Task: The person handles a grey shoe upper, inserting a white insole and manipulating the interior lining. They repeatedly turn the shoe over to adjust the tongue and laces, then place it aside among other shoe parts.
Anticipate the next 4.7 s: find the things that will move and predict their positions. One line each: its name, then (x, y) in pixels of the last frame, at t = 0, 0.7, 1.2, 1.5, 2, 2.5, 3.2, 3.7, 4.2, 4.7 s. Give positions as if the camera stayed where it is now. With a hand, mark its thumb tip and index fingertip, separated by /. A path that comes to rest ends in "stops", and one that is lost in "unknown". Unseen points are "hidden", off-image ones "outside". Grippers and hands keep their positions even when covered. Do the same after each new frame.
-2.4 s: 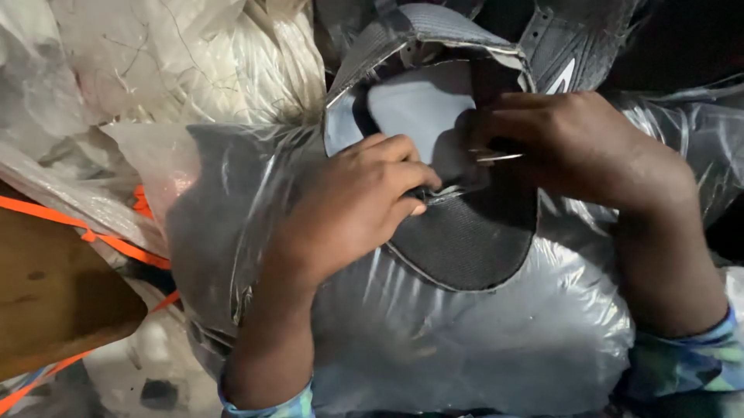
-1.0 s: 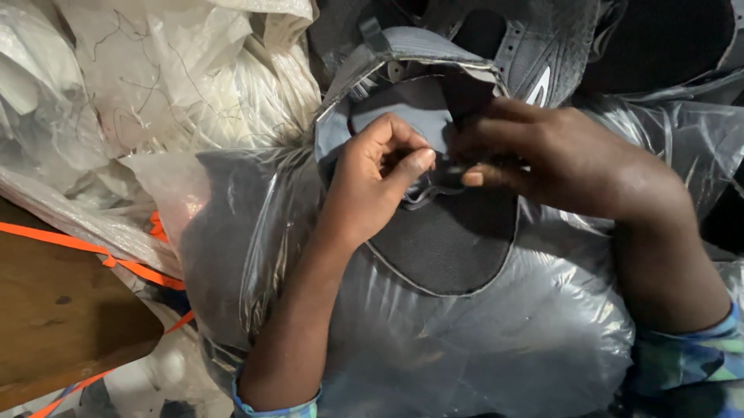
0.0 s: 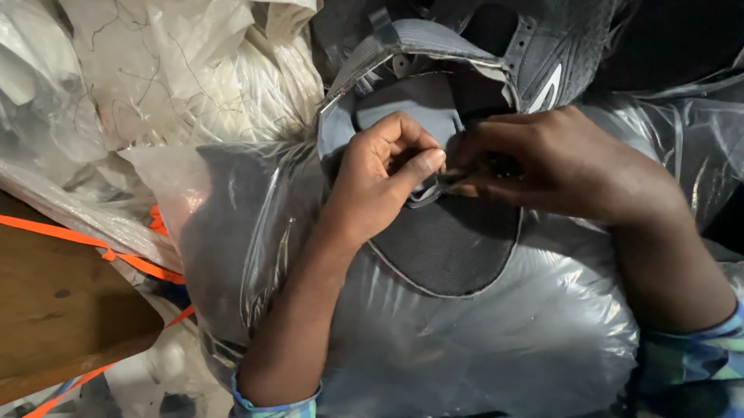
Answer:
green-handled thread snips: (471, 180) (480, 181) (469, 186) (465, 183) hidden hidden (461, 161) (457, 129) (478, 198) (456, 201)
left hand: (441, 156)/(432, 156) (444, 159)/(436, 157) (429, 152)/(420, 150) (431, 158)/(424, 159) (434, 151)/(429, 150) (443, 154)/(437, 159) (127, 109)/(123, 107) (438, 220)/(444, 176) (433, 195)/(433, 187) (436, 193)/(434, 186)
right hand: (472, 193)/(465, 153) (458, 200)/(462, 170) (476, 202)/(457, 164) (469, 204)/(456, 165) (456, 194)/(452, 157) (458, 201)/(451, 168) (464, 184)/(452, 148) (475, 140)/(459, 125) (481, 219)/(467, 181) (480, 221)/(462, 185)

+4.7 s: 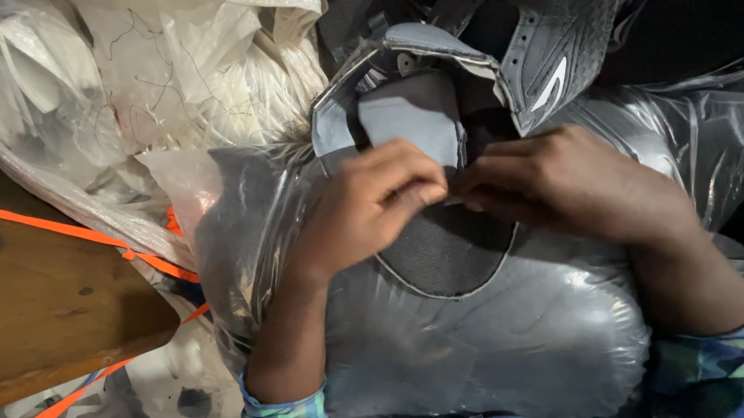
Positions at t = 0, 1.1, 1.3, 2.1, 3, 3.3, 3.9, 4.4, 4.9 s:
grey knit shoe upper: (418, 156) (431, 158) (441, 169) (441, 169) (448, 166) (439, 169) (446, 163) (411, 61) (392, 93)
green-handled thread snips: (463, 199) (480, 203) (472, 168) (435, 158) (526, 81) (517, 87) (529, 72) (582, 26) (554, 69)
left hand: (441, 191)/(439, 183) (370, 70)/(369, 50) (349, 81)/(344, 75) (258, 95)/(286, 130) (401, 198)/(368, 158) (401, 195)/(398, 187) (162, 113)/(148, 112) (331, 142)/(329, 92) (254, 126)/(337, 103)
right hand: (487, 218)/(469, 183) (490, 219)/(464, 180) (483, 189)/(468, 151) (426, 173)/(423, 128) (511, 110)/(519, 53) (500, 112)/(509, 56) (519, 104)/(516, 53) (542, 53)/outside (509, 89)/outside

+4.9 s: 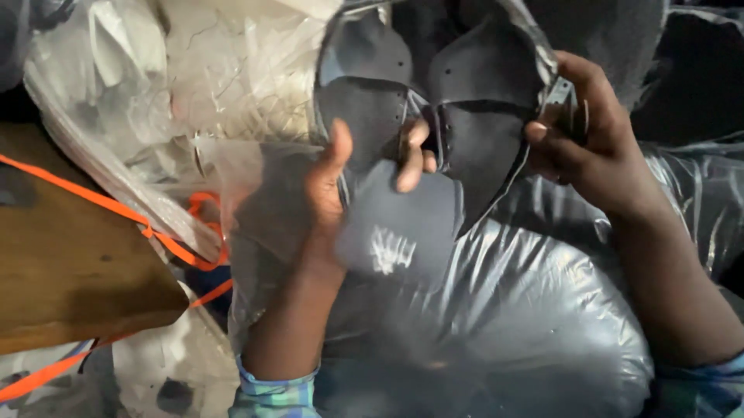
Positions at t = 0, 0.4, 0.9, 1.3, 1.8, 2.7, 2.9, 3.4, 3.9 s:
grey knit shoe upper: (430, 122) (453, 111) (457, 107) (432, 124) (494, 168) (442, 114) (469, 106) (480, 131) (563, 76)
green-handled thread snips: (572, 118) (593, 117) (590, 117) (576, 121) (572, 124) (565, 129) (579, 122) (589, 120) (621, 156)
left hand: (325, 126)/(393, 118) (402, 204)/(432, 102) (402, 198)/(405, 80) (392, 146)/(393, 112) (394, 157)/(362, 97) (375, 136)/(372, 96) (408, 179)/(384, 80) (493, 230)/(459, 183) (324, 105)/(327, 76)
right hand: (532, 131)/(553, 60) (550, 117)/(557, 108) (546, 113)/(557, 119) (526, 128)/(517, 94) (588, 137)/(616, 84) (557, 95)/(530, 88) (568, 82)/(555, 89) (576, 76)/(573, 64) (653, 69)/(640, 50)

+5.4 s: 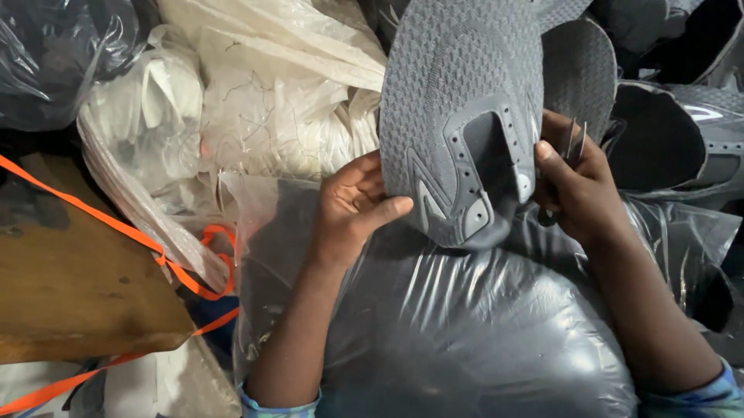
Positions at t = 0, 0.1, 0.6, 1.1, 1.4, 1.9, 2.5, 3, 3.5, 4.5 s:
grey knit shoe upper: (463, 122) (461, 122) (463, 138) hidden hidden hidden hidden hidden hidden hidden
green-handled thread snips: (566, 157) (566, 157) (563, 154) (578, 149) (587, 146) hidden hidden hidden hidden hidden
grey knit shoe upper: (575, 75) (575, 75) (575, 75) (575, 75) (575, 75) (520, 111) (427, 210) (431, 218) (435, 212) (438, 207)
left hand: (405, 201)/(402, 150) (406, 203)/(403, 153) (383, 170)/(379, 136) (382, 163)/(390, 130) (413, 180)/(421, 149) (447, 213)/(442, 167) (390, 243)/(391, 240) (400, 279)/(393, 288) (382, 251)/(388, 277) (376, 205)/(387, 184)
right hand: (540, 147)/(529, 117) (541, 145)/(530, 117) (558, 148)/(536, 138) outside (567, 151)/(574, 116) (558, 148)/(576, 149) (558, 185)/(560, 135) (466, 144)/(440, 100) (466, 115)/(465, 85) (533, 114)/(519, 83)

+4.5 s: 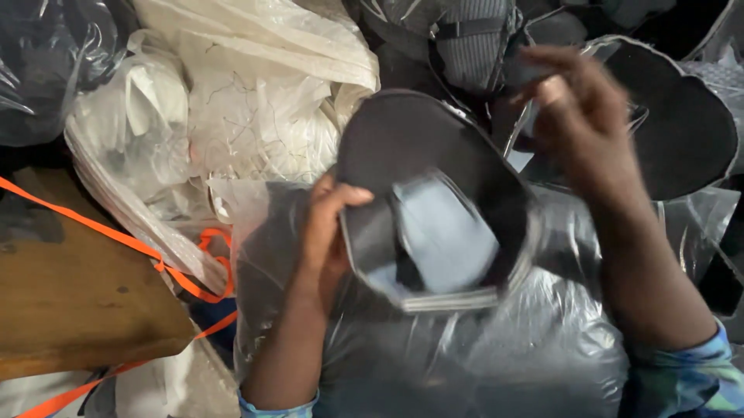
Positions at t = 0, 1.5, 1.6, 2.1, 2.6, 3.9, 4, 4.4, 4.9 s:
green-handled thread snips: hidden (480, 217) (480, 229) (470, 233) (462, 237) (453, 238) (452, 237) hidden hidden
grey knit shoe upper: (436, 203) (442, 225) (440, 226) (440, 224) stops
left hand: (373, 201)/(383, 178) (445, 225)/(443, 222) (441, 222)/(442, 223) (445, 221)/(439, 222) (425, 263)/(418, 247) (421, 215)/(412, 211) (423, 214)/(415, 212) (358, 183)/(360, 183) (397, 195)/(343, 134)
right hand: (527, 100)/(511, 68) (496, 239)/(476, 208) (488, 241)/(470, 212) (478, 248)/(475, 226) (469, 247)/(456, 217) (459, 253)/(448, 234) stops

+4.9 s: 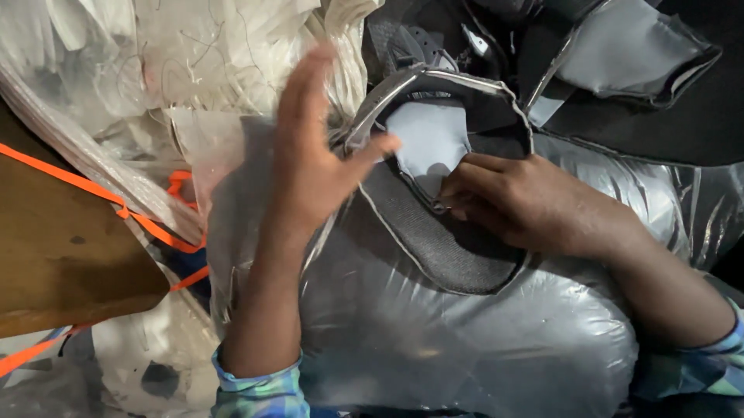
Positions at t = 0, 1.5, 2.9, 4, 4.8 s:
green-handled thread snips: hidden hidden (565, 135) (607, 104) (494, 166)
grey knit shoe upper: (442, 180) (439, 82) (615, 50) (485, 220) (476, 265)
left hand: (395, 142)/(327, 52) (373, 123)/(340, 70) (507, 123)/(498, 107) (462, 220)/(491, 81) (473, 281)/(464, 213)
right hand: (459, 216)/(450, 192) (581, 98)/(603, 26) (530, 146)/(557, 87) (550, 137)/(522, 99) (488, 183)/(480, 129)

